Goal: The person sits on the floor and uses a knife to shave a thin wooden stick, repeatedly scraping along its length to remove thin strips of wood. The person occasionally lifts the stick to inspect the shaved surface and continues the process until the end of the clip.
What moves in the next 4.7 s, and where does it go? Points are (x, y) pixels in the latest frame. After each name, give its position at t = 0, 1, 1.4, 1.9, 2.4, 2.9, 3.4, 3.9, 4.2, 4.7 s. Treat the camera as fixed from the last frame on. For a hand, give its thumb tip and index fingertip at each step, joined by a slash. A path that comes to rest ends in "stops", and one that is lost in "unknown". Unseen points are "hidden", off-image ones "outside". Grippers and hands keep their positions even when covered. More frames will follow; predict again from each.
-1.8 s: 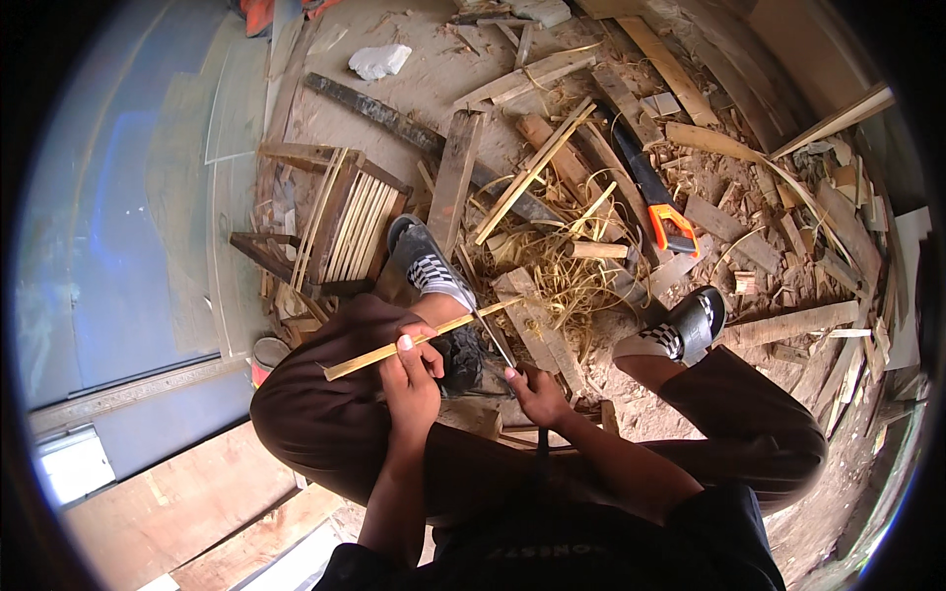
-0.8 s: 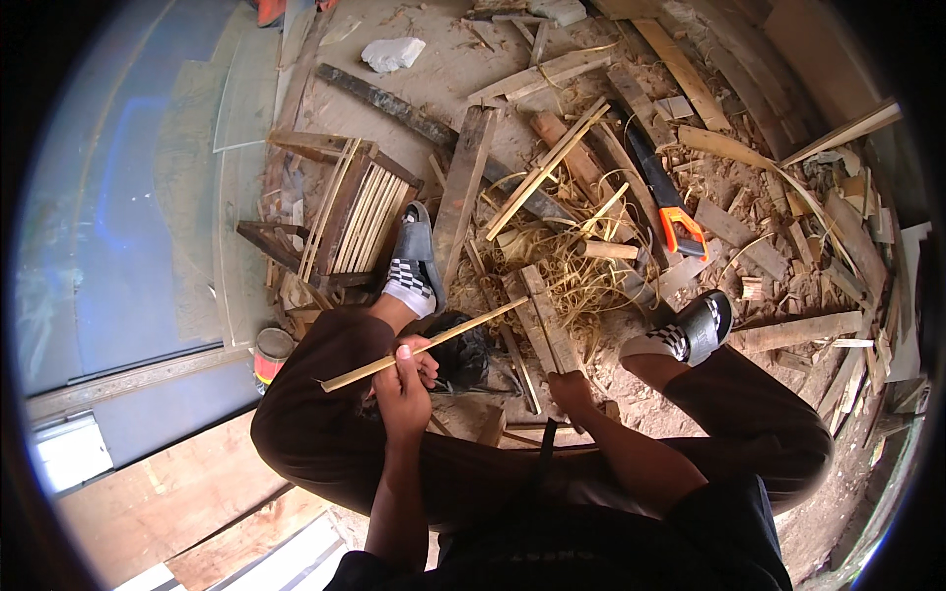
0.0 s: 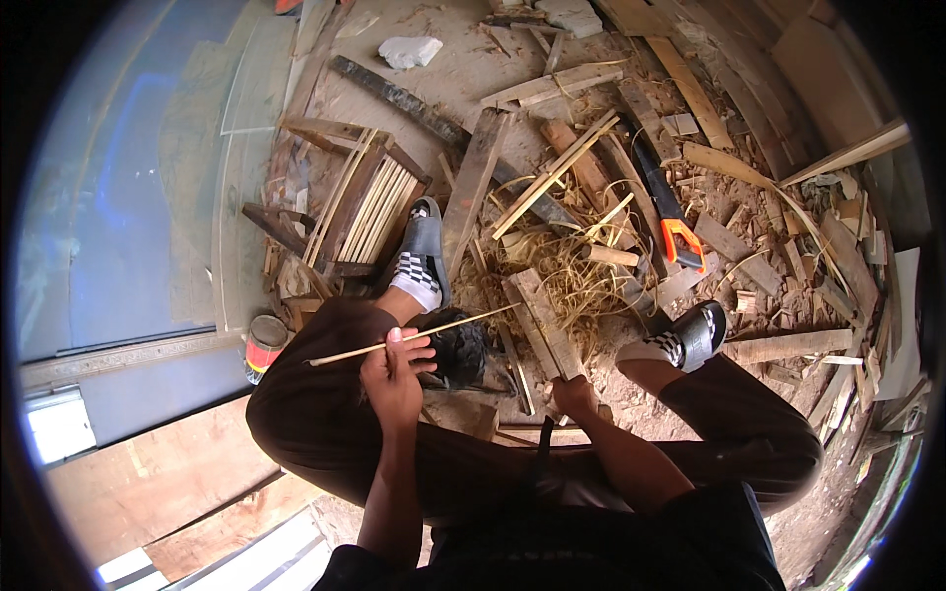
thin wooden stick: (415, 335) (344, 11) (425, 28) (447, 71) (428, 62) (473, 16) (481, 15) (500, 11) (534, 10) (474, 33)
long knife with wooden handle: (557, 368) outside (705, 24) (684, 56) (670, 50) (740, 49) (726, 62) (752, 45) (751, 73) (710, 113)
left hand: (392, 328)/(414, 331) (250, 34)/(303, 1) (302, 55)/(354, 40) (341, 98)/(394, 86) (300, 119)/(339, 110) (312, 60)/(343, 59) (303, 54)/(319, 30) (337, 50)/(348, 46) (350, 35)/(366, 36) (301, 34)/(321, 45)
right hand: (557, 381)/(568, 389) (606, 5)/(616, 34) (657, 20)/(657, 37) (639, 22)/(629, 25) (624, 17)/(614, 22) (682, 3)/(674, 11) (692, 21)/(680, 21) (691, 10)/(691, 19) (727, 31)/(711, 29) (692, 69)/(676, 74)

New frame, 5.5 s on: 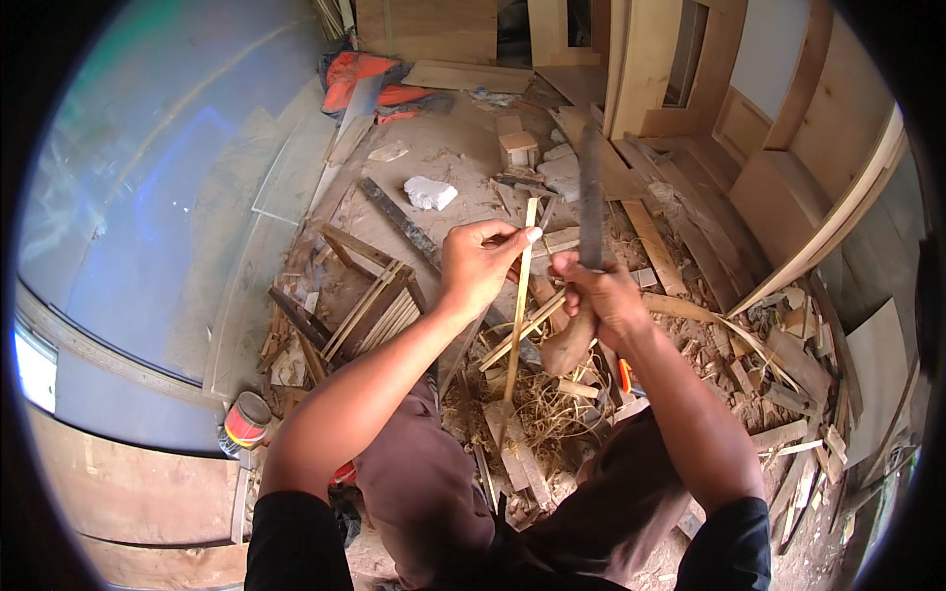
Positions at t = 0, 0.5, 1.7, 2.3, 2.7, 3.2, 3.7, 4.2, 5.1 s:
thin wooden stick: (522, 295) (553, 291) (489, 413) (528, 421) (520, 422) (522, 416) (435, 425) stops
long knife with wooden handle: (590, 259) (611, 243) (588, 364) (605, 403) (620, 406) (607, 406) (588, 391) (568, 403) (513, 470)
left hand: (530, 232)/(528, 241) (529, 248)/(533, 261) (445, 525)/(461, 468) (544, 448)/(533, 450) (545, 460)/(542, 466) (518, 427)/(525, 418) (428, 418)/(431, 430) (426, 419)/(426, 426) (402, 445)/(438, 434)
right hand: (557, 263)/(556, 264) (582, 235)/(577, 239) (577, 376)/(574, 380) (595, 410)/(586, 419) (615, 414)/(606, 423) (599, 419)/(591, 432) (578, 398)/(571, 413) (559, 422)/(557, 423) (514, 479)/(511, 461)

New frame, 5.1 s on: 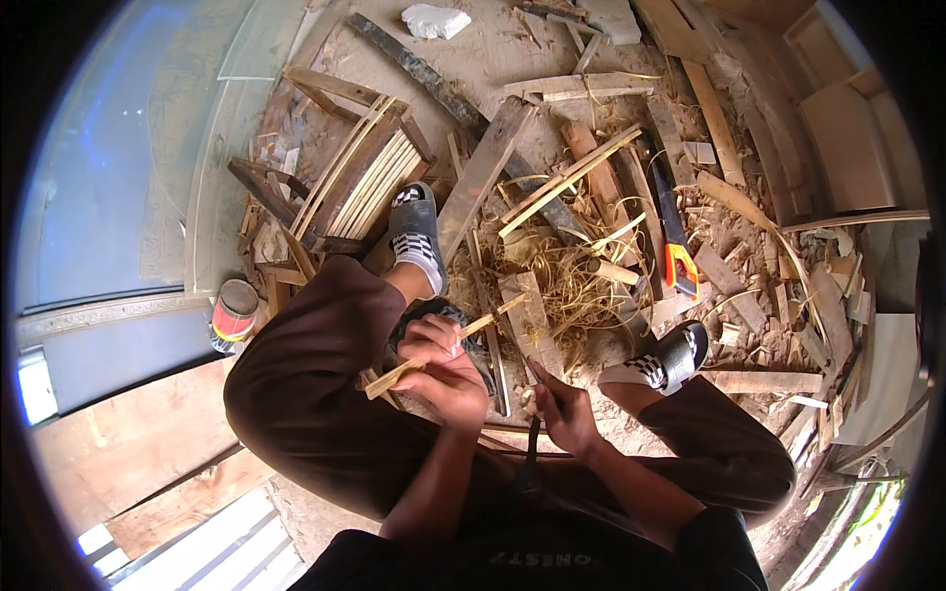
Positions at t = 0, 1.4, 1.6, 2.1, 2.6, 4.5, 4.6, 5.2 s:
long knife with wooden handle: (538, 377) (514, 338) (511, 339) (502, 341) (498, 339) (525, 356) (526, 356) (542, 355)
left hand: (395, 385)/(447, 355) (380, 379)/(435, 356) (360, 373)/(414, 351) (387, 384)/(443, 356) (393, 379)/(448, 354) (400, 381)/(452, 355) (397, 379)/(450, 354) (357, 378)/(415, 330)
right hand: (538, 390)/(535, 363) (515, 354)/(511, 332) (512, 352)/(510, 329) (513, 357)/(511, 329) (520, 356)/(517, 331) (533, 372)/(534, 349) (535, 371)/(536, 349) (545, 369)/(545, 363)

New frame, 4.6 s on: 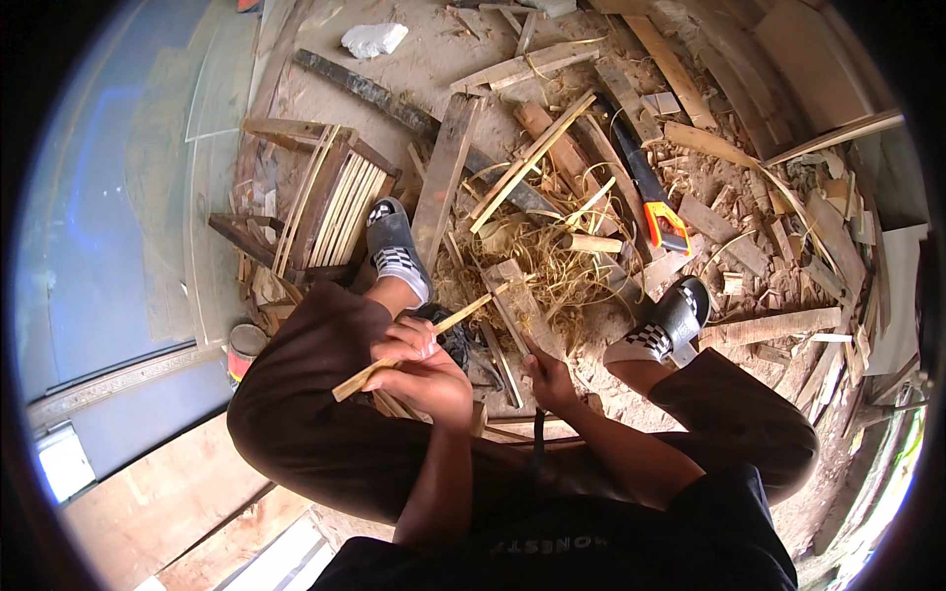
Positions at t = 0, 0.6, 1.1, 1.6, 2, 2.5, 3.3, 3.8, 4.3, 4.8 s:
long knife with wooden handle: (520, 341) (540, 337) (526, 327) (504, 327) (487, 326) (517, 330) (458, 333) (459, 339) (475, 339) (508, 336)
left hand: (366, 384)/(417, 353) (332, 389)/(378, 337) (307, 403)/(378, 412) (304, 377)/(361, 415) (316, 374)/(370, 417) (328, 375)/(383, 422) (327, 379)/(388, 421) (306, 375)/(367, 407) (298, 372)/(355, 404) unknown
right hand: (532, 354)/(530, 333) (544, 350)/(545, 345) (535, 340)/(534, 353) (504, 331)/(504, 364) (493, 345)/(496, 362) (512, 336)/(515, 357) (481, 348)/(485, 364) (481, 351)/(485, 367) (491, 351)/(494, 359) (508, 340)/(507, 350)

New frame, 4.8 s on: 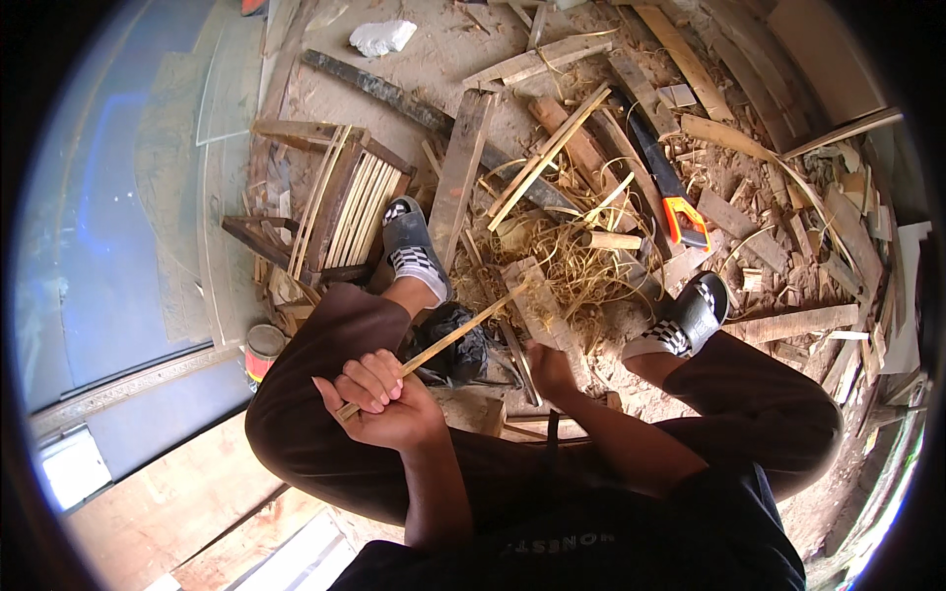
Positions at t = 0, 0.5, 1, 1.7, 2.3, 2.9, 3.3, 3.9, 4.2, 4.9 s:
thin wooden stick: (434, 350) (434, 350) (427, 358) (421, 353) (447, 364) (431, 362) (425, 364) (284, 300) (369, 40) (370, 49)
long knife with wooden handle: (525, 340) (548, 325) (521, 330) (528, 325) (544, 315) (529, 334) (541, 339) (646, 194) (778, 112) (740, 66)
right hand: (525, 344)/(525, 354) (536, 341)/(542, 348) (532, 334)/(537, 354) (532, 330)/(543, 349) (549, 320)/(555, 344) (541, 349)/(547, 361) (554, 357)/(562, 368) (631, 207)/(624, 252) (742, 89)/(734, 125) (699, 55)/(694, 62)

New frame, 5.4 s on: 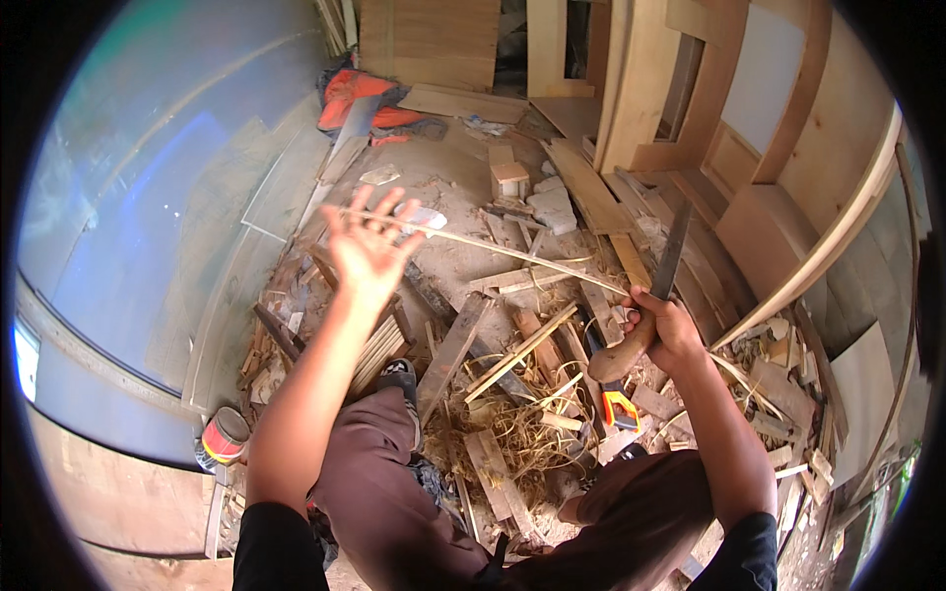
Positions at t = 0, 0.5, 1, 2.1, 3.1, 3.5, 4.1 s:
thin wooden stick: (488, 247) (440, 217) (559, 270) (475, 330) (437, 444) (437, 450) (427, 445)
long knife with wooden handle: (658, 298) (637, 299) (621, 271) (653, 293) (597, 305) (593, 345) (488, 494)
left hand: (332, 206)/(375, 189) (440, 201)/(452, 196) (544, 284)/(547, 273) (457, 349)/(479, 325) (447, 440)/(432, 461) (450, 444)/(435, 470) (430, 428)/(428, 462)
right hand: (637, 290)/(634, 291) (619, 289)/(608, 296) (602, 247)/(596, 257) (636, 276)/(630, 276) (579, 296)/(570, 304) (574, 342)/(569, 357) (490, 489)/(484, 483)

